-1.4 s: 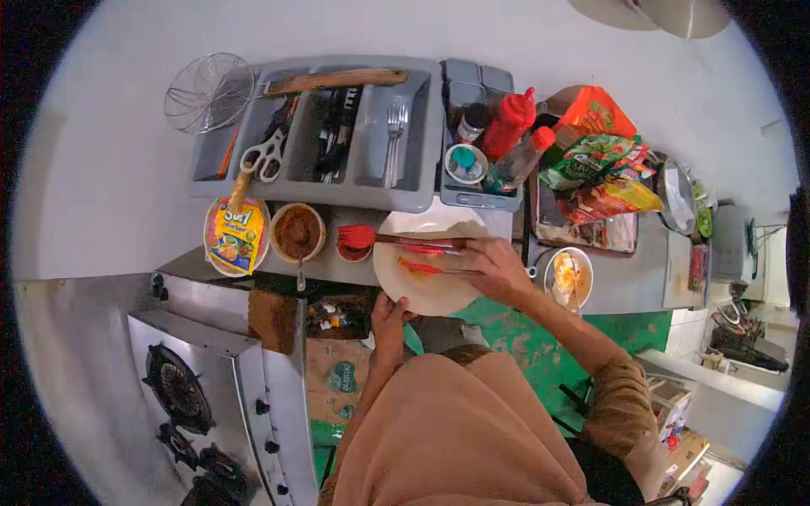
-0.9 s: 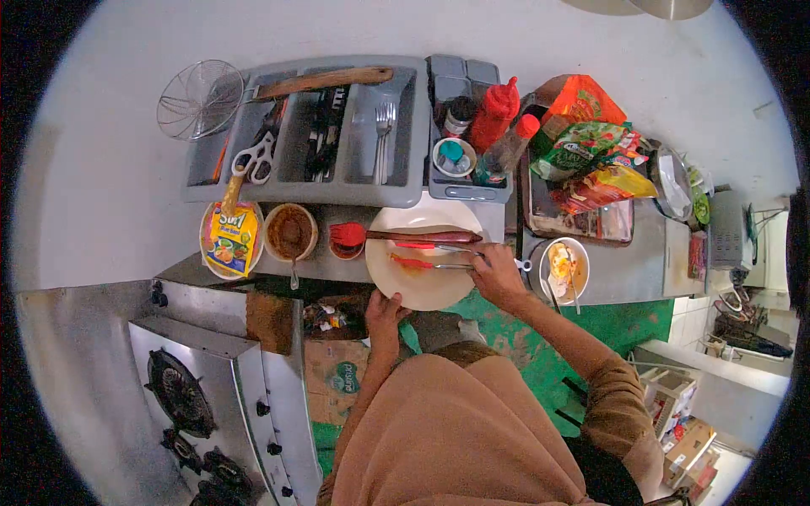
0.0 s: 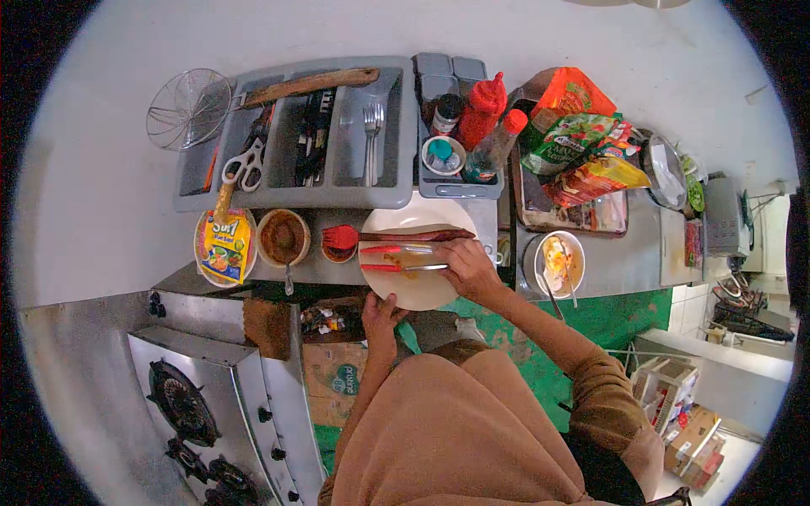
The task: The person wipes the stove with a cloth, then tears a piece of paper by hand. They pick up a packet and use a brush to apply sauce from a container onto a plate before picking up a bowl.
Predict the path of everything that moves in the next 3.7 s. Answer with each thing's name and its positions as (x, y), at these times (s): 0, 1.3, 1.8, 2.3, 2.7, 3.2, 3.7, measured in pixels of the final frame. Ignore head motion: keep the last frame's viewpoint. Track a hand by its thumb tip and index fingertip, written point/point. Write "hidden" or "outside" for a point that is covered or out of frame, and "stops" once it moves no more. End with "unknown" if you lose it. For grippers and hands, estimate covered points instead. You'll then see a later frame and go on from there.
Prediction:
metal tongs with red tips: (418, 258) (447, 254) stops
left hand: (393, 293)/(389, 287) (402, 330)/(402, 322) (531, 304)/(529, 287) (533, 288)/(528, 272) (532, 289)/(527, 277) (524, 314)/(516, 301) (479, 385)/(483, 381)
right hand: (445, 273)/(440, 253) (594, 252)/(597, 245) (590, 266)/(573, 263) (574, 277)/(571, 265) (575, 271)/(571, 258) (620, 256)/(614, 251) (596, 329)/(594, 321)

